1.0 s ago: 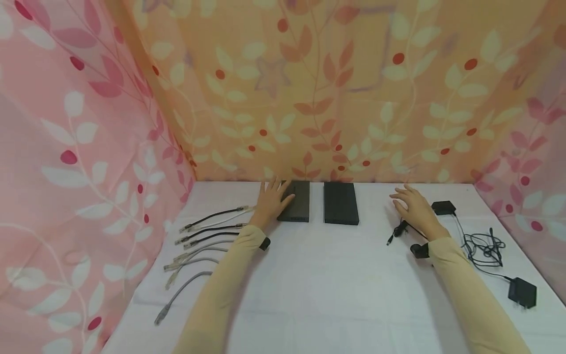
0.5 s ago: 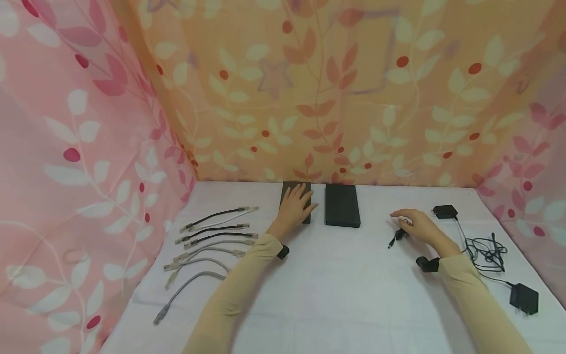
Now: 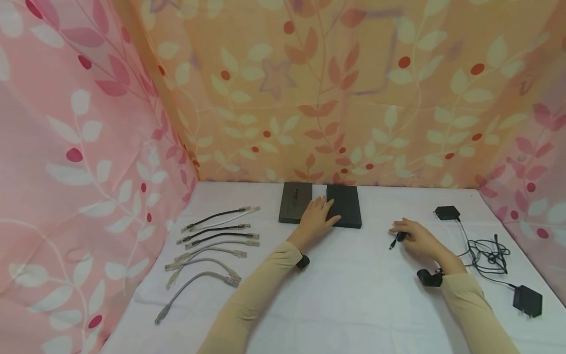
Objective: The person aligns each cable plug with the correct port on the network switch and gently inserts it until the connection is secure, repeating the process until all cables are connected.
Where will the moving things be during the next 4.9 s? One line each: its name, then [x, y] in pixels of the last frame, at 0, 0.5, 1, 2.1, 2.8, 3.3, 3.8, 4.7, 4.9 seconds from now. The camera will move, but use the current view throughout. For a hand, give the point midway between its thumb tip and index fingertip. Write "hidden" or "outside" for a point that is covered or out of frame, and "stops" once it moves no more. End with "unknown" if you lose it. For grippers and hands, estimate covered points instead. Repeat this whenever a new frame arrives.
black network switch: [345, 206] [345, 205] [345, 205] [341, 212] [339, 218] stops
black power adapter cord: [402, 236] [400, 239] [398, 238] [394, 232] [390, 229] stops
left hand: [336, 209] [350, 214] [349, 215] [343, 224] [340, 231] [337, 237] [345, 235] stops
right hand: [401, 237] [393, 243] [392, 243] [384, 234] [381, 230] stops

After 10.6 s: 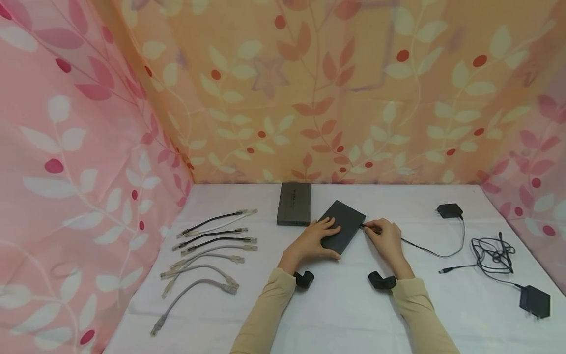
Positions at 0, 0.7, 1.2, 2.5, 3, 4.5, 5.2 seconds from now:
black network switch: [341, 226] [345, 229] [345, 230] [347, 233] [354, 232] [349, 229] [351, 227]
black power adapter cord: [376, 229] [379, 230] [381, 229] [394, 213] stops
left hand: [340, 243] [352, 248] [356, 249] [346, 248] [358, 249] [326, 241] [326, 246]
right hand: [365, 228] [367, 224] [366, 222] [363, 226] [359, 234] [348, 238] unknown

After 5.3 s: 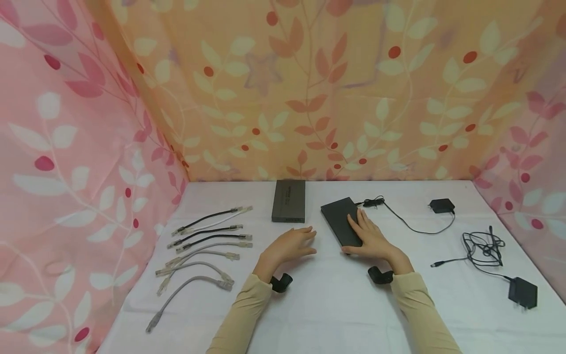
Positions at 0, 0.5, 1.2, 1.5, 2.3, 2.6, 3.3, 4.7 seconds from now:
gray ethernet cable: [187, 281] [187, 281] [187, 281] [186, 283] [185, 285] [187, 284] [223, 270] [267, 264]
left hand: [316, 243] [288, 253] [241, 268] [223, 281] [222, 288] [225, 285] [258, 269] [302, 255]

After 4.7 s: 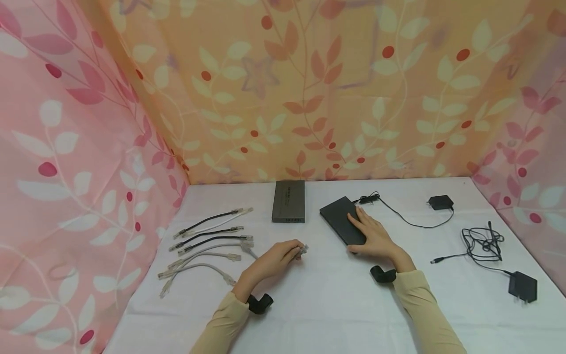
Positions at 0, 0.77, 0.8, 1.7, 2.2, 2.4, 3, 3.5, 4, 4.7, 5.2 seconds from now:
gray ethernet cable: [267, 264] [284, 267] [284, 267] [304, 267] [309, 268] stops
left hand: [302, 254] [317, 244] [318, 244] [339, 256] [346, 257] stops

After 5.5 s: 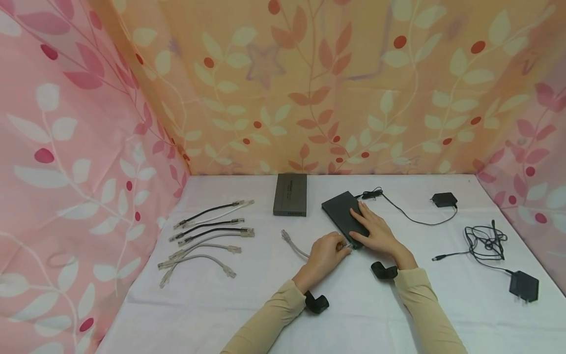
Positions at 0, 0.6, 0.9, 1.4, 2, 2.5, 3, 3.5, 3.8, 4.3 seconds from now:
gray ethernet cable: [310, 262] [313, 260] [313, 261] [318, 261] [319, 263] [319, 263] [320, 264] [319, 264] [319, 265] [325, 267]
left hand: [349, 250] [350, 250] [351, 250] [356, 250] [356, 251] [357, 249] [358, 251] [357, 251] [350, 251] [320, 253]

